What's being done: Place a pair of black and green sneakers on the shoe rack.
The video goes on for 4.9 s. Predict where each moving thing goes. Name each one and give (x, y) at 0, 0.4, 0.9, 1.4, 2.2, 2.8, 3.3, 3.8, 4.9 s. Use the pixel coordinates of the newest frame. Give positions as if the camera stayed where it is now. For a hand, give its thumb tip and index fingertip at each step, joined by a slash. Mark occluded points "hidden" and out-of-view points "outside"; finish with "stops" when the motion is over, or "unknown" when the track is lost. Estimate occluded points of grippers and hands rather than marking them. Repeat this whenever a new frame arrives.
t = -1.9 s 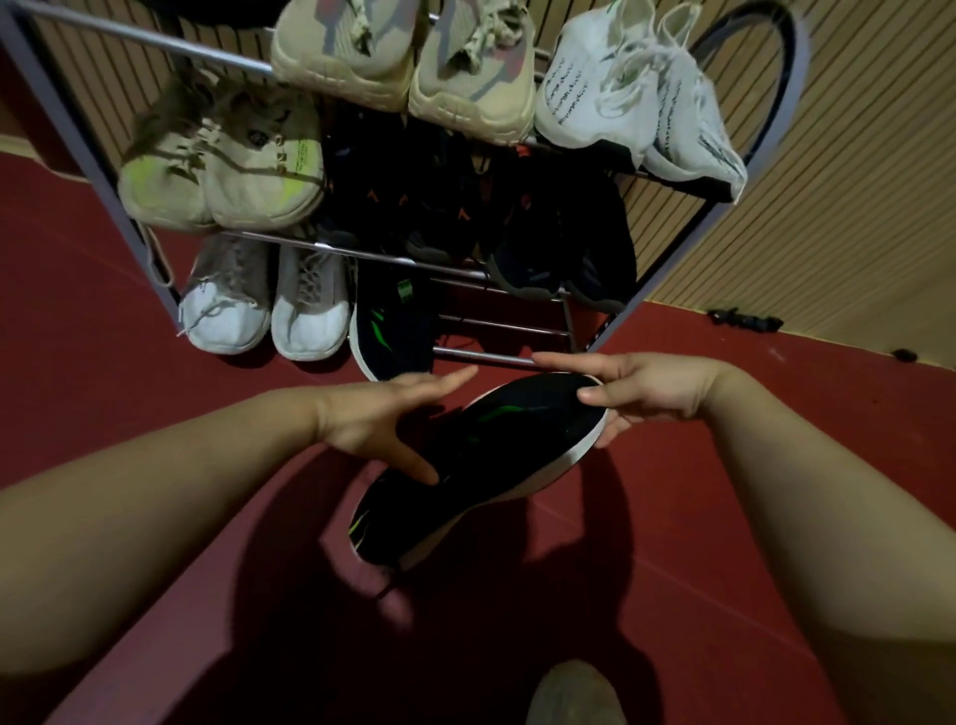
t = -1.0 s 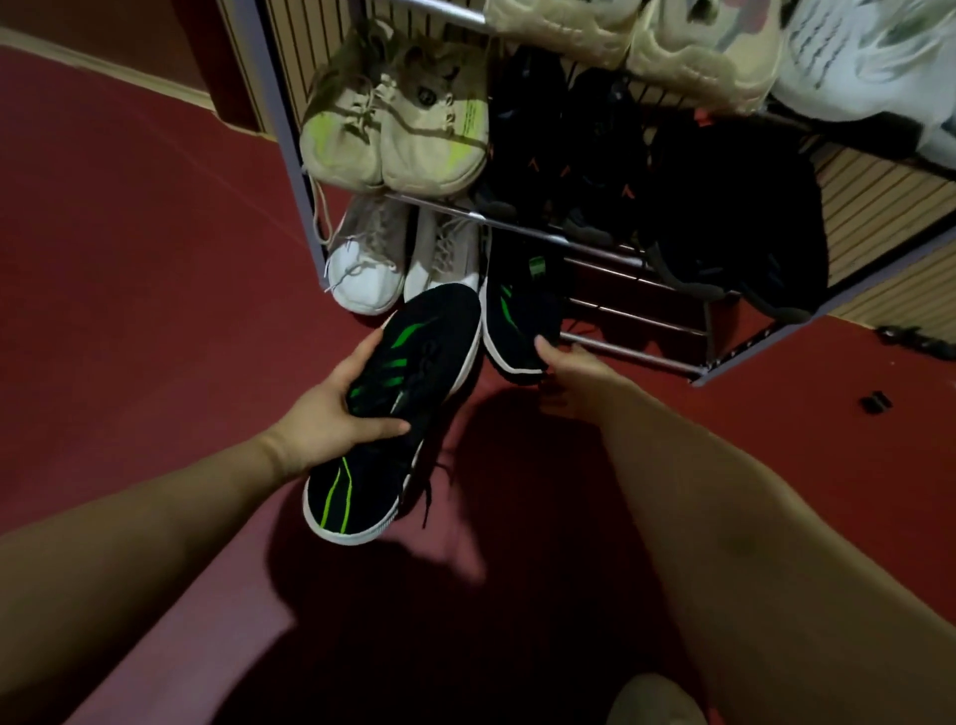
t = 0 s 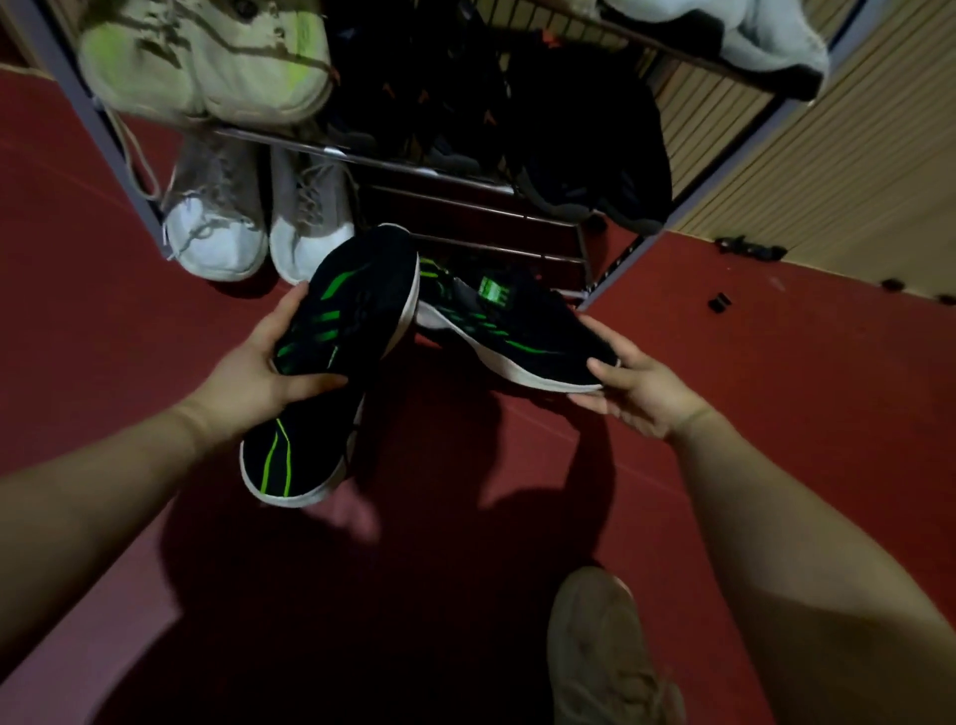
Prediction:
black sneaker with green stripes: (332, 363) (304, 369) (234, 399) (261, 443) (297, 412) (428, 325) (466, 262) (476, 281) (495, 268)
black sneaker with green stripes: (515, 329) (477, 385) (392, 452) (389, 436) (418, 398) (556, 330) (565, 272) (555, 295) (561, 277)
left hand: (351, 389)/(317, 277) (310, 389)/(286, 274) (249, 409)/(210, 302) (270, 463)/(241, 374) (318, 476)/(290, 404) (449, 385)/(420, 317) (493, 296)/(476, 244) (482, 360)/(460, 268) (499, 314)/(469, 245)
right hand: (572, 362)/(573, 320) (581, 374)/(530, 325) (415, 356)/(431, 307) (321, 506)/(404, 428) (391, 466)/(429, 410) (530, 380)/(554, 328) (536, 316)/(558, 278) (521, 380)/(575, 313) (535, 323)/(570, 287)

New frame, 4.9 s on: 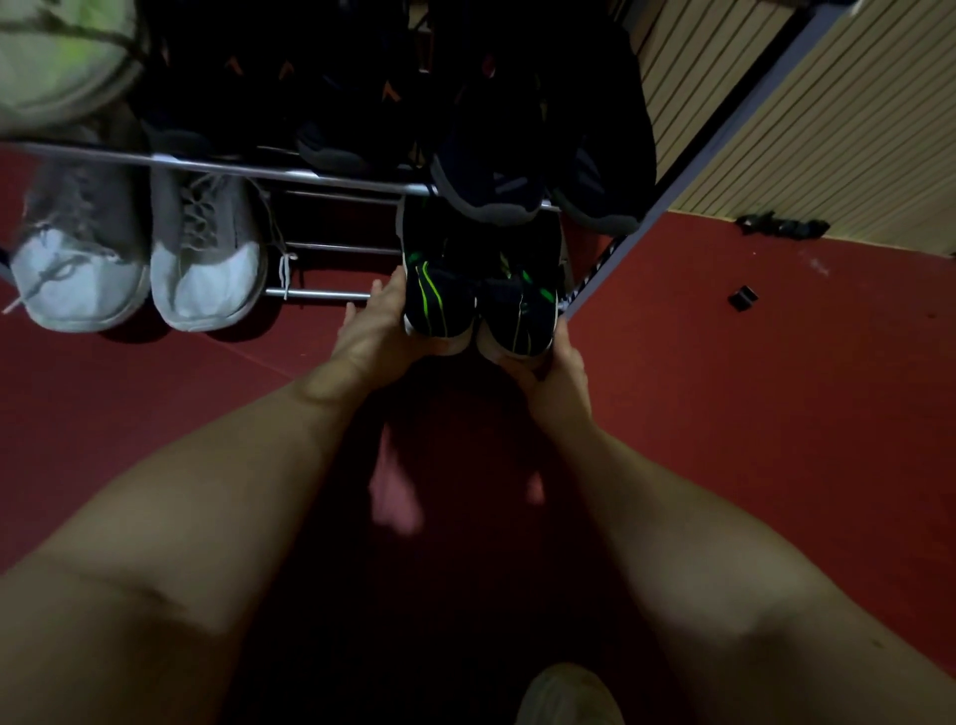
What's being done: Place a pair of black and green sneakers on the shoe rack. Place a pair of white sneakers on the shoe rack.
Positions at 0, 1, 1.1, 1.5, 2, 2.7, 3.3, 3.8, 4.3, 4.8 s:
black sneaker with green stripes: (441, 284) (458, 270) (463, 270) (452, 263) stops
black sneaker with green stripes: (521, 292) (533, 277) (535, 277) (529, 271) stops
plain white lace-up sneaker: (209, 247) (209, 247) (209, 247) (209, 247) (209, 247) (203, 236) (337, 327) (200, 435) (73, 436) outside
left hand: (447, 341)/(407, 257) (468, 308)/(430, 241) (468, 313)/(430, 238) (451, 334)/(410, 241) (137, 411)/(27, 274) (70, 439)/outside (224, 432)/(180, 275) (145, 528)/(208, 339) (31, 502)/(13, 330) outside
right hand: (493, 351)/(540, 300) (535, 314)/(578, 295) (536, 311)/(579, 296) (499, 333)/(581, 318) (260, 356)/(348, 316) (184, 303)/(282, 267) (417, 377)/(457, 288) (323, 376)/(343, 271) (145, 362)/(213, 282) (67, 312)/(177, 294)

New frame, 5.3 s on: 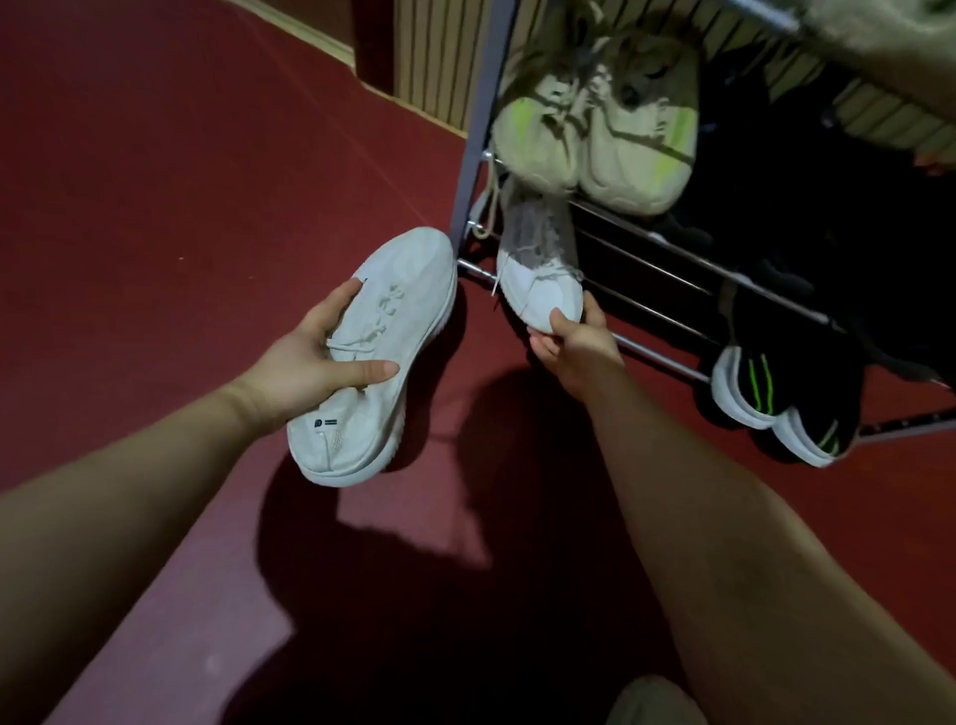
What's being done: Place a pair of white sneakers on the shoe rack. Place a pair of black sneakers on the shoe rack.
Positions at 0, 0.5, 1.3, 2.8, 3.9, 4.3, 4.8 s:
plain white lace-up sneaker: (373, 353) (408, 330) (309, 347) (512, 340) (574, 281) (577, 274) (571, 272)
plain white lace-up sneaker: (539, 257) (594, 347) (459, 387) (646, 385) (644, 306) (644, 302) (688, 306)
left hand: (396, 370)/(364, 277) (438, 357)/(410, 256) (329, 357)/(299, 265) (537, 368)/(521, 272) (571, 340)/(555, 244) (582, 334)/(552, 241) (713, 360)/(667, 256)
right hand: (546, 317)/(572, 292) (684, 415)/(647, 359) (417, 385)/(484, 355) (608, 458)/(680, 407) (596, 364)/(669, 316) (601, 355)/(676, 308) (756, 448)/(805, 383)

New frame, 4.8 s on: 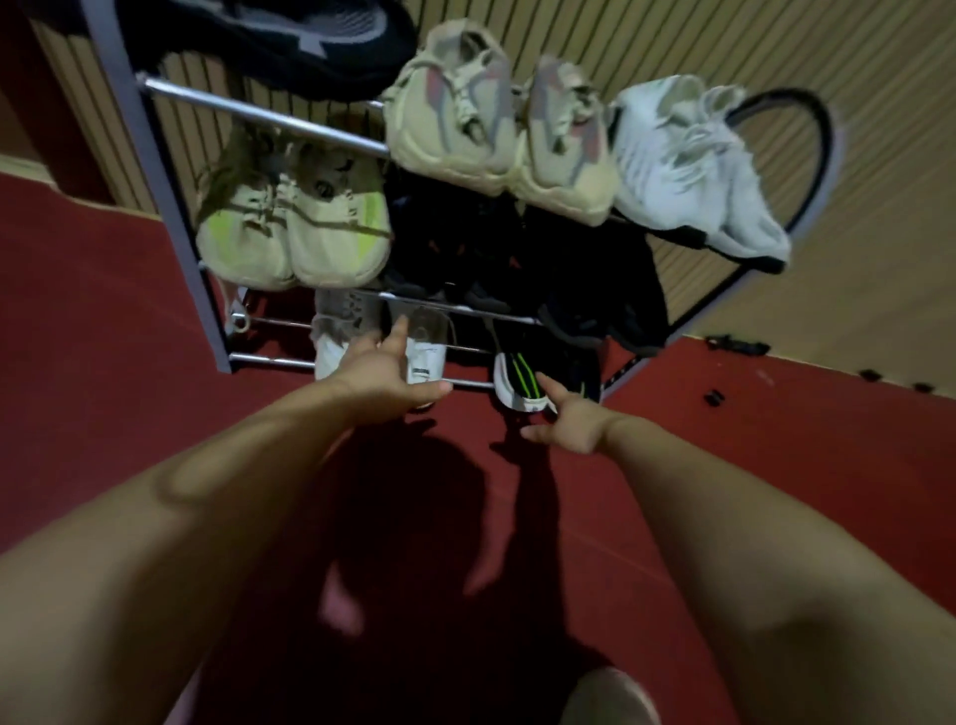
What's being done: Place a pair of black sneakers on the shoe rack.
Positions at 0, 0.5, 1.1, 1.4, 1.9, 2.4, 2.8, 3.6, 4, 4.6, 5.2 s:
black sneaker with red heel tab: (630, 292) (630, 292) (649, 288) (658, 312) (681, 337) (699, 373) (612, 442) (466, 451) (442, 435) (459, 405) (438, 393)
black sneaker with red heel tab: (565, 281) (565, 281) (565, 281) (565, 281) (565, 281) (565, 281) (565, 281) (565, 281) (569, 287) (625, 326) (664, 381)
left hand: (450, 383)/(398, 309) (562, 354)/(500, 287) (569, 362)/(506, 305) (535, 348)/(476, 291) (590, 354)/(547, 283) (590, 337)/(548, 255) (590, 493)/(650, 360) (496, 474)/(484, 359) (480, 440)/(436, 341) (501, 398)/(466, 311) (479, 389)/(458, 292)
right hand: (519, 433)/(540, 370) (658, 314)/(615, 337) (663, 313)/(642, 315) (688, 354)/(673, 345) (729, 402)/(718, 377) (824, 458)/(749, 410) (788, 444)/(687, 409) (558, 314)/(538, 279) (576, 324)/(602, 317) (678, 392)/(666, 345) (810, 449)/(732, 367)

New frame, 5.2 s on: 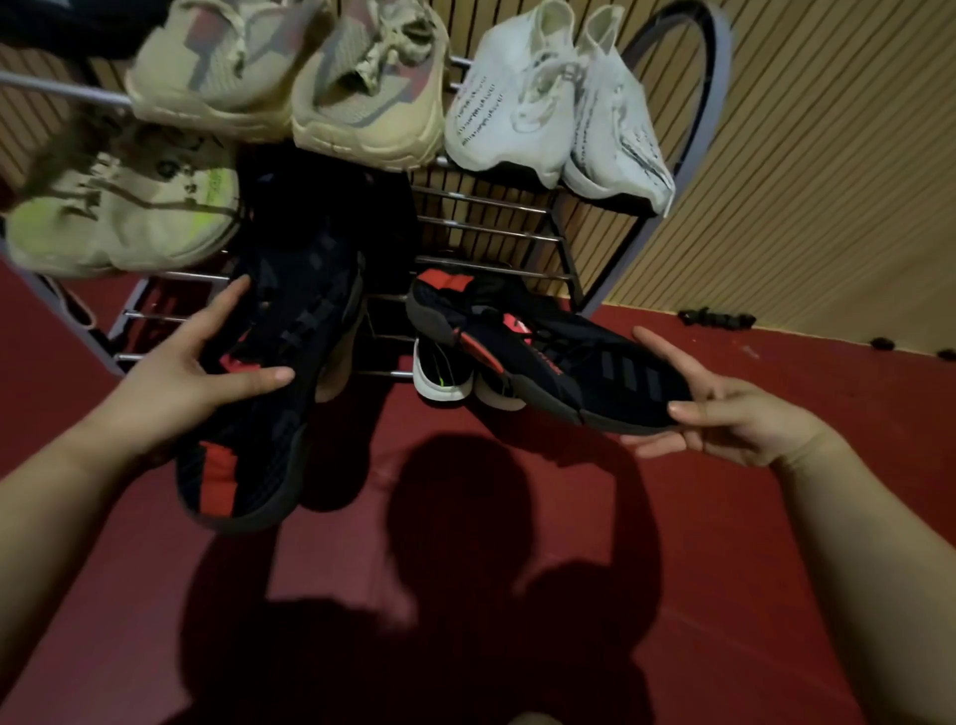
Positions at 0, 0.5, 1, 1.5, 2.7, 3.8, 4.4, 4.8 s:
black sneaker with red heel tab: (269, 381) (339, 447) (332, 469) (252, 478) (280, 543) (398, 323) (474, 257) (485, 274)
black sneaker with red heel tab: (545, 354) (476, 511) (465, 466) (452, 465) (466, 508) (540, 320) (546, 279) (546, 288)
left hand: (292, 373)/(259, 264) (329, 449)/(335, 340) (363, 487)/(355, 389) (315, 493)/(306, 397) (313, 623)/(300, 507) (444, 394)/(372, 279) (508, 311)/(435, 234) (492, 326)/(434, 243)
right hand: (677, 424)/(628, 334) (569, 498)/(524, 435) (501, 416)/(551, 403) (379, 466)/(477, 475) (415, 568)/(474, 504) (510, 374)/(548, 299) (514, 317)/(537, 266) (522, 319)/(549, 268)

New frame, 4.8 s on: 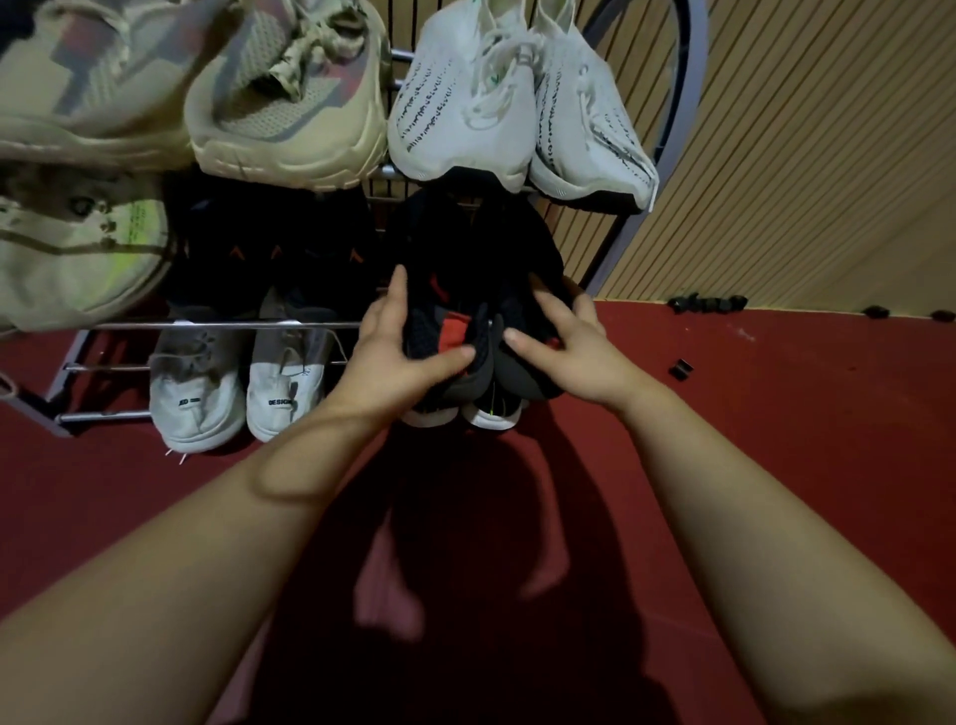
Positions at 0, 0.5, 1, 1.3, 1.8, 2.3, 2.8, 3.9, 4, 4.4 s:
black sneaker with red heel tab: (447, 306) (444, 299) (424, 271) (410, 277) (346, 268) stops
black sneaker with red heel tab: (526, 299) (525, 292) (505, 276) (501, 274) (477, 275) stops
black sneaker with gray pattern and orange marks: (324, 251) (324, 251) (324, 251) (324, 251) (324, 251) (309, 240) (324, 269) (347, 271) (358, 284) (387, 384)
left hand: (469, 349)/(396, 261) (472, 376)/(409, 286) (450, 329)/(392, 250) (434, 337)/(389, 252) (229, 394)/(151, 265) (216, 394)/(134, 267) (264, 391)/(189, 276) (232, 399)/(169, 311) (247, 389)/(188, 296) (311, 421)/(324, 261)
right hand: (502, 336)/(527, 276) (525, 379)/(561, 283) (497, 344)/(533, 266) (493, 343)/(536, 264) (312, 343)/(298, 227) (299, 297)/(286, 226) (341, 354)/(326, 274) (342, 341)/(414, 223) (365, 358)/(426, 231) (470, 464)/(450, 304)

